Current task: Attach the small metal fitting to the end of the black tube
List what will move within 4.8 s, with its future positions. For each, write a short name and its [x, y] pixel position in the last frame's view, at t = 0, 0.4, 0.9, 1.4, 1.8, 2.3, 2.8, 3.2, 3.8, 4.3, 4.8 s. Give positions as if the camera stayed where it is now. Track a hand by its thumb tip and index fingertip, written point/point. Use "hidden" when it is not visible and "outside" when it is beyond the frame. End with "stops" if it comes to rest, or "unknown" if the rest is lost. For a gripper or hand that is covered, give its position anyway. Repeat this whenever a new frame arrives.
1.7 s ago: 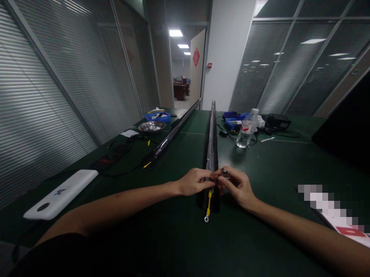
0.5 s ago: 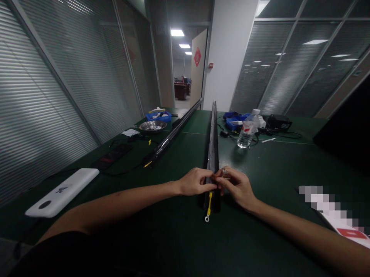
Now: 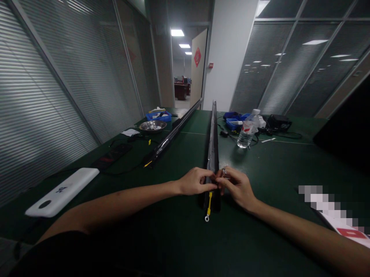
right hand: [216, 179]/[218, 183] [216, 180]/[219, 184] [216, 181]/[219, 184] [216, 181]/[219, 184] [216, 182]/[219, 185] [216, 183]/[218, 186] [215, 182]/[218, 187] [214, 183]/[218, 186] [213, 181]/[218, 186] [212, 179]/[215, 185] [215, 175]/[211, 178]

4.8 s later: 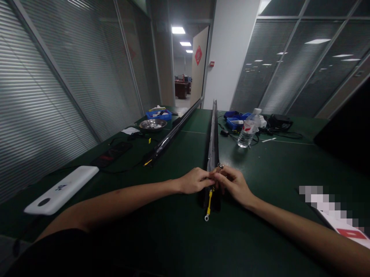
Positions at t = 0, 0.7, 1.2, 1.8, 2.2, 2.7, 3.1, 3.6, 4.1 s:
small metal socket wrench: [220, 169] [221, 168] [220, 168] [223, 168] [225, 168] [227, 171] stops
right hand: [215, 174]/[212, 178] [216, 173]/[216, 180] [216, 171]/[216, 179] [216, 172]/[220, 179] [217, 172]/[217, 178] [220, 172]/[219, 179] [219, 173]/[218, 181] stops

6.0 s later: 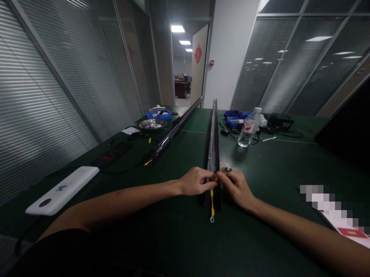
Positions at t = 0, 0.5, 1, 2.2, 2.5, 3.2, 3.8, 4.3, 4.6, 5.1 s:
right hand: [218, 174]/[216, 183] [218, 174]/[217, 184] [218, 176]/[217, 186] [226, 172]/[222, 166] [228, 168]/[226, 167] [231, 172]/[225, 168] stops

